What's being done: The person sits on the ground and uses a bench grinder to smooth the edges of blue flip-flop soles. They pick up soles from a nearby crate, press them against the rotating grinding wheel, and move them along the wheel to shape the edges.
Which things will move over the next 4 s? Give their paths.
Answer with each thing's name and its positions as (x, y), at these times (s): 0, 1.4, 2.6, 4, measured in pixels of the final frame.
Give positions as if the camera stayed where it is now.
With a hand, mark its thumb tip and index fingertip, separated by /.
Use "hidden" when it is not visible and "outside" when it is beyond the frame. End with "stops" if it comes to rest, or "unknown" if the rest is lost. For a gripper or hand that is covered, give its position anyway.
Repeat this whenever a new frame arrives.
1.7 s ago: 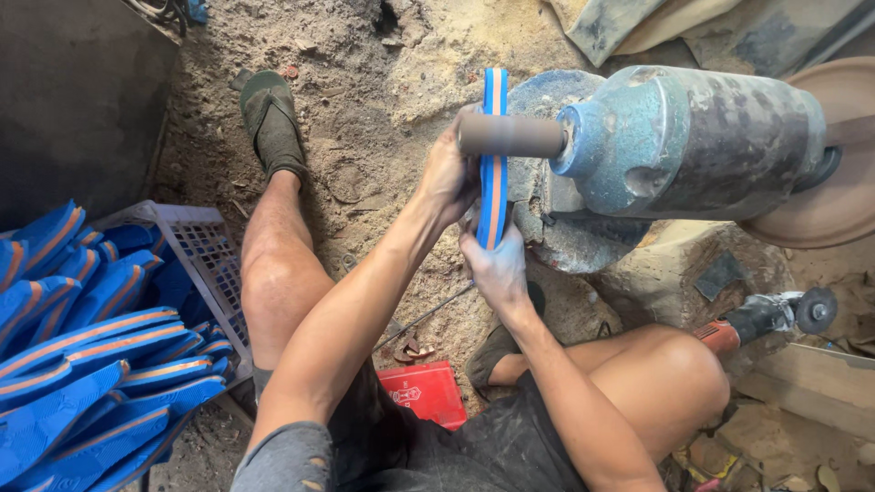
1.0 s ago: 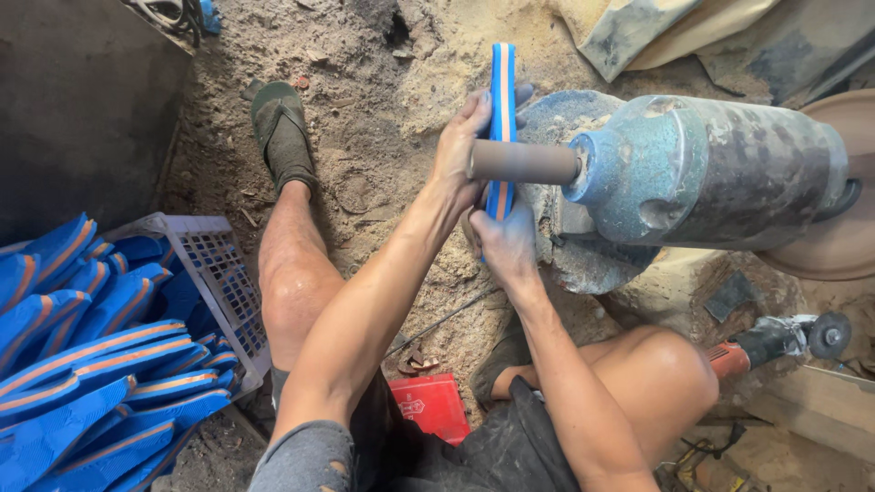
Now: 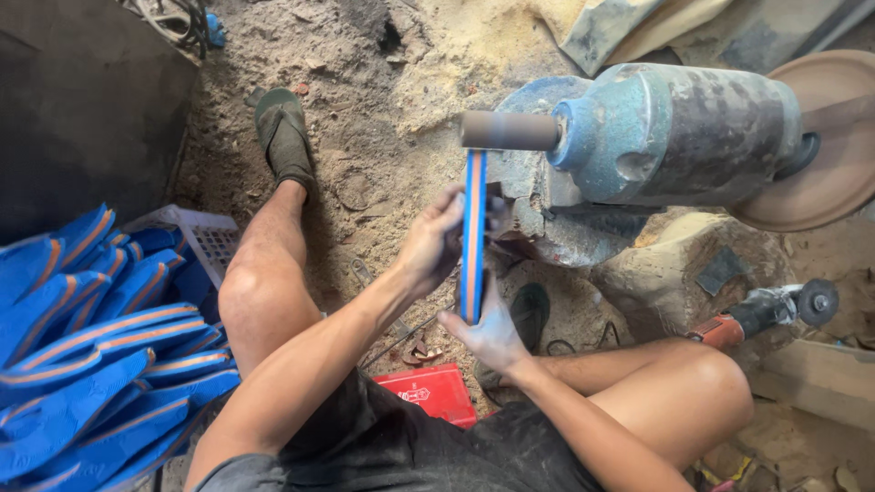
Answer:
blue foam sole piece with orange stripe: (473, 232) (501, 135) (494, 233) (482, 144)
left hand: (461, 198)/(481, 186) (478, 86)/(514, 89) (477, 210)/(490, 192) (461, 104)/(472, 100)
right hand: (447, 312)/(472, 278) (521, 156)/(495, 167) (519, 288)/(504, 287) (473, 172)/(470, 171)

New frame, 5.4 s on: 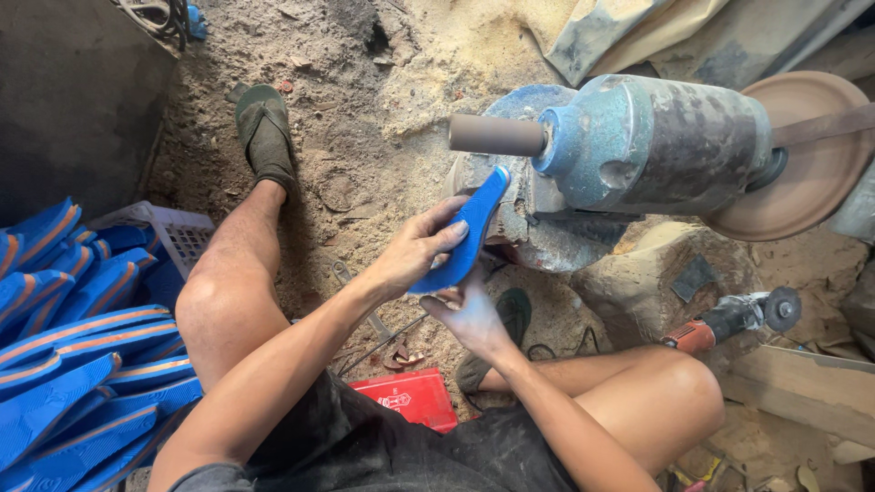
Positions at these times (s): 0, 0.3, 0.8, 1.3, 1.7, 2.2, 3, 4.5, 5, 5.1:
blue foam sole piece with orange stripe: (462, 235) (415, 260) (466, 211) (477, 160) (479, 166) (474, 214) (470, 237) (473, 223) (470, 229) (475, 235)
left hand: (464, 227)/(475, 204) (457, 278)/(463, 260) (441, 143)/(456, 139) (460, 87)/(491, 99) (459, 107)/(483, 111) (456, 164)/(477, 150) (448, 229)/(467, 186) (463, 164)/(470, 144) (470, 200)/(468, 166) (472, 212)/(473, 176)
right hand: (427, 294)/(454, 254) (469, 287)/(482, 226) (445, 239)/(463, 216) (452, 183)/(465, 180) (460, 208)/(483, 178) (466, 263)/(485, 231) (467, 295)/(484, 265) (439, 252)/(442, 241) (423, 271)/(428, 255) (424, 273)/(431, 253)

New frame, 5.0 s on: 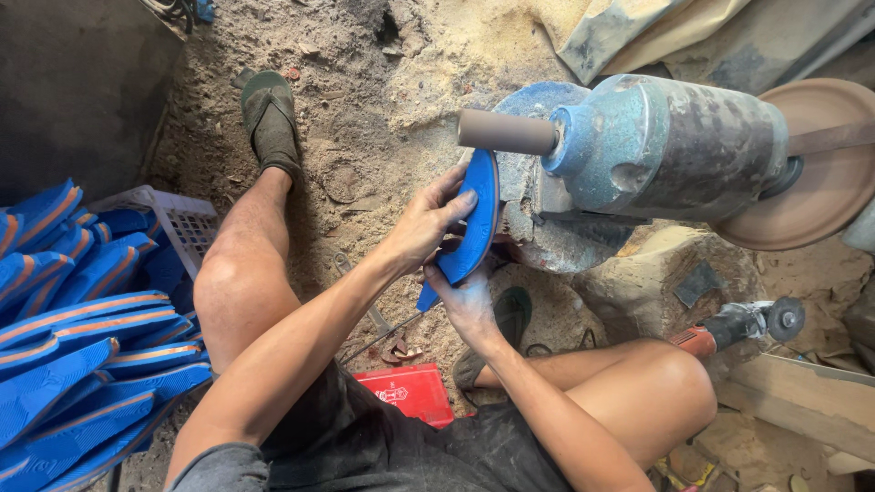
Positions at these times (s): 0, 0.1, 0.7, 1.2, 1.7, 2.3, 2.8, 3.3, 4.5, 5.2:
blue foam sole piece with orange stripe: (476, 225) (481, 231) (480, 176) (511, 120) (515, 113) (495, 151) (476, 159) (478, 114) (409, 197) (464, 146)
left hand: (477, 196)/(477, 161) (479, 208)/(481, 172) (461, 176)/(474, 169) (477, 134)/(490, 136) (479, 118)/(493, 115) (469, 159)/(474, 153) (468, 164)/(483, 154) (476, 141)/(477, 117) (416, 176)/(428, 175) (449, 163)/(458, 153)
right hand: (427, 266)/(432, 250) (428, 268)/(435, 248) (464, 218)/(467, 215) (463, 182)/(465, 185) (460, 167)/(459, 164) (466, 211)/(462, 209) (455, 219)/(471, 202) (467, 196)/(473, 168) (476, 215)/(515, 153) (457, 221)/(459, 220)

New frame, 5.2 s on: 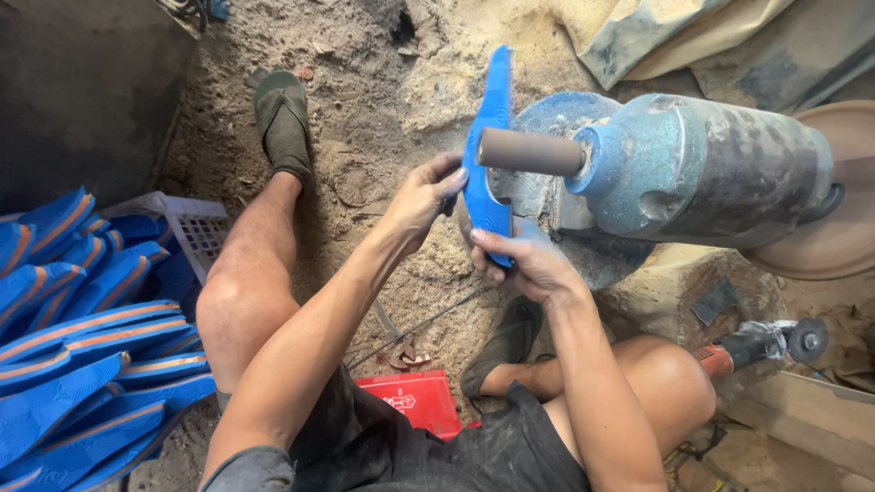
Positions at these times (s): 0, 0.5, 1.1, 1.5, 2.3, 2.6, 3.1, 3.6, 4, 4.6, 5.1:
blue foam sole piece with orange stripe: (483, 157) (526, 119) (542, 97) (518, 120) (488, 112) (491, 93) (500, 101) (496, 117) (471, 158) (445, 233) (418, 323)
left hand: (466, 174)/(475, 163) (482, 139)/(500, 130) (489, 108)/(503, 115) (476, 146)/(483, 149) (487, 161)/(496, 138) (498, 146)/(506, 120) (494, 149)/(508, 130) (475, 165)/(494, 158) (459, 171)/(453, 167) (447, 259)/(446, 232) (396, 236)/(385, 213)
right hand: (474, 237)/(476, 235) (468, 204)/(471, 219) (463, 179)/(461, 197) (471, 214)/(478, 231) (485, 213)/(494, 198) (490, 202)/(499, 192) (484, 205)/(503, 190) (474, 231)/(478, 226) (468, 241)/(478, 206) (444, 307)/(448, 281) (415, 354)/(417, 335)

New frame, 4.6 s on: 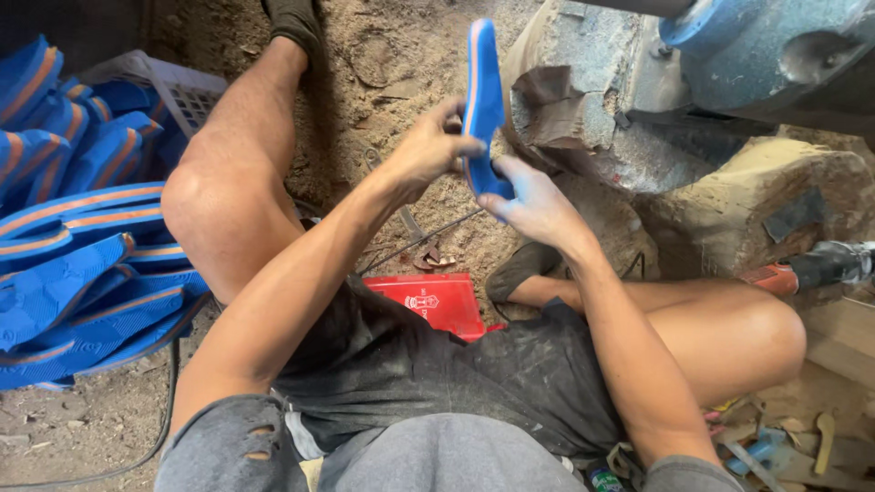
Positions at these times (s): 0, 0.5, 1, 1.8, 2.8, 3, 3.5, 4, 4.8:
blue foam sole piece with orange stripe: (483, 112) (445, 222) (434, 220) (449, 205) (462, 200) stops
blue foam sole piece with orange stripe: (7, 157) (7, 157) (7, 157) outside (482, 39) (516, 12) outside outside outside
left hand: (484, 146)/(483, 113) (423, 111)/(410, 82) (353, 94)/(337, 63) outside outside (509, 24)/outside outside outside outside
right hand: (477, 203)/(482, 173) (441, 254)/(444, 234) (429, 250)/(432, 232) (451, 226)/(453, 209) (486, 117)/(474, 107) (505, 95)/(510, 68) (525, 58)/(530, 63) (547, 41)/(551, 21) (551, 60)/(560, 43)

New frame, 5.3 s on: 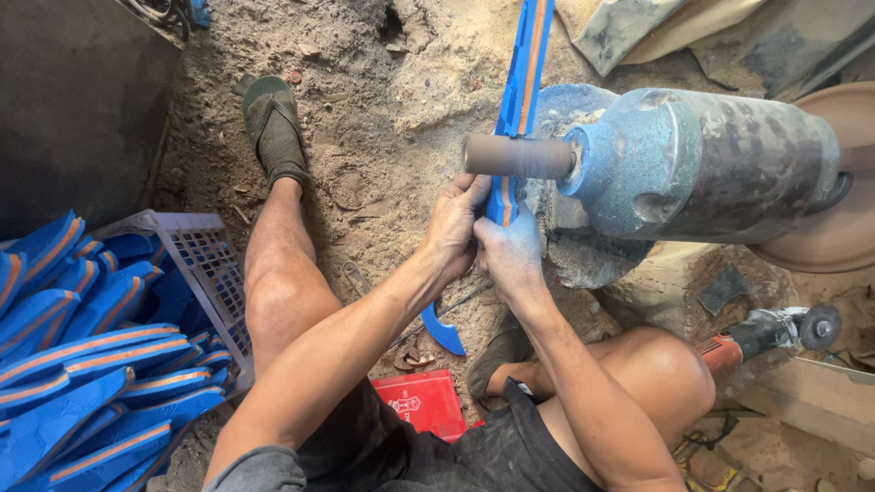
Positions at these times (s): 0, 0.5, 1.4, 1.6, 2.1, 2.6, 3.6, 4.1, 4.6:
blue foam sole piece with orange stripe: (517, 109) (521, 100) (506, 91) (504, 90) (506, 105) (506, 87) (463, 128) (371, 219) (485, 137)
left hand: (484, 173)/(498, 171) (485, 134)/(502, 132) (474, 133)/(486, 128) (471, 129)/(484, 129) (471, 157)/(485, 156) (470, 127)/(484, 129) (447, 163)/(454, 154) (377, 195)/(387, 195) (461, 146)/(480, 143)
right hand: (477, 223)/(480, 219) (482, 194)/(483, 176) (467, 188)/(467, 178) (465, 187)/(463, 175) (461, 215)/(464, 202) (463, 187)/(461, 172) (452, 215)/(457, 212) (427, 212)/(425, 173) (448, 204)/(449, 204)

